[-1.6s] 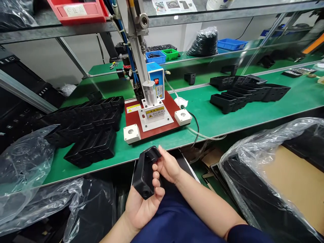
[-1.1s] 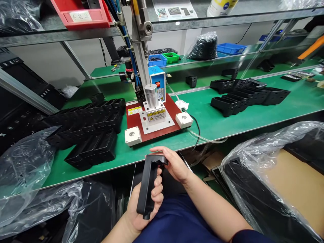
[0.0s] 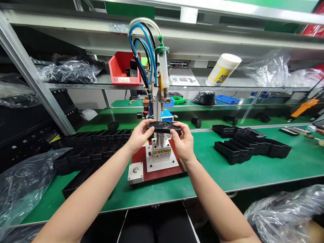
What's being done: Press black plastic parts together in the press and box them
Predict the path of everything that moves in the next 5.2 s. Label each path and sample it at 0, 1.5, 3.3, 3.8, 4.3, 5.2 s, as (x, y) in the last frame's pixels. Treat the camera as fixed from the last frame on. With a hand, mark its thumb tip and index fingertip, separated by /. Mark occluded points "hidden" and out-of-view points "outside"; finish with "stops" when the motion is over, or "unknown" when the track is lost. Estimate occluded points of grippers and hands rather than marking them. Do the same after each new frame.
black plastic cover with round recess: (163, 127) (171, 127) (164, 132) (166, 133) (164, 132) hidden
left hand: (155, 129)/(155, 124) outside/(3, 212) (162, 128)/(161, 128) (165, 139)/(168, 128) (161, 145)/(162, 133) unknown

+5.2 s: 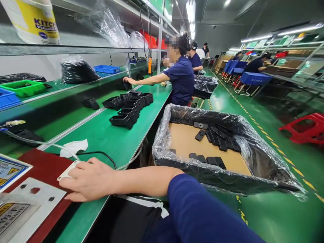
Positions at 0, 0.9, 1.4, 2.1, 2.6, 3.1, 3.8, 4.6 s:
black plastic tray-shaped housing: hidden hidden (132, 164) outside outside outside outside outside
right hand: (63, 201)/(62, 184) (167, 143)/(169, 144) (129, 169)/(140, 172) outside outside outside unknown

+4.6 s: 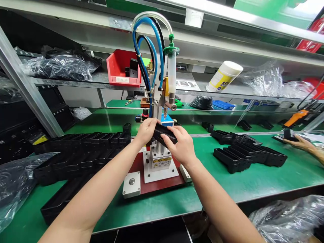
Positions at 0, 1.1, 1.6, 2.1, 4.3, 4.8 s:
black plastic cover with round recess: (163, 130) (162, 131) (165, 131) (159, 137) hidden hidden
black plastic tray-shaped housing: (164, 136) (160, 136) (164, 137) (159, 143) hidden hidden
left hand: (156, 119)/(160, 124) (156, 125)/(163, 126) (155, 119)/(162, 124) (140, 122)/(150, 128) outside unknown
right hand: (163, 134)/(166, 128) (167, 133)/(163, 140) (164, 142)/(176, 126) (160, 150)/(168, 134) unknown

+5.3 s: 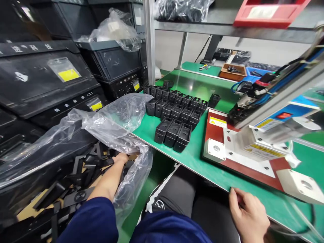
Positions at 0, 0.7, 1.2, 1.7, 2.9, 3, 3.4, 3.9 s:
black plastic cover with round recess: hidden (164, 195) (206, 233) (220, 242) (230, 206) (262, 210) (321, 170) (319, 126)
left hand: (132, 151)/(130, 150) (174, 181)/(174, 177) (211, 207)/(204, 194) (209, 200)/(204, 190) (245, 206)/(239, 196) (282, 237)/(269, 199) (314, 182)/(319, 155) (308, 112)/(305, 109)
right hand: (232, 190)/(233, 192) (199, 232)/(199, 216) outside outside outside outside outside outside

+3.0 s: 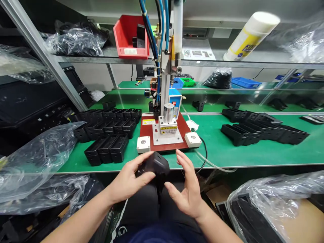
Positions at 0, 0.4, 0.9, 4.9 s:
black plastic cover with round recess: (153, 165) (167, 127) (170, 104) (168, 107)
left hand: (156, 174)/(156, 156) (164, 134)/(165, 119) (164, 99)/(167, 97) (81, 135)/(82, 133)
right hand: (168, 181)/(174, 158) (170, 133)/(179, 122) (171, 108)/(174, 103) (212, 148)/(211, 151)

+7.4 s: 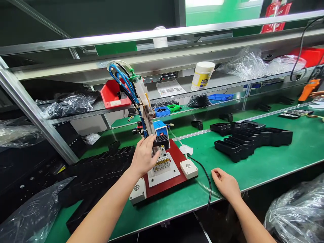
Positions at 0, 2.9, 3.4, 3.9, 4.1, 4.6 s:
black plastic cover with round recess: (160, 140) (154, 143) stops
black plastic tray-shaped housing: hidden hidden hidden hidden (186, 218) (163, 214)

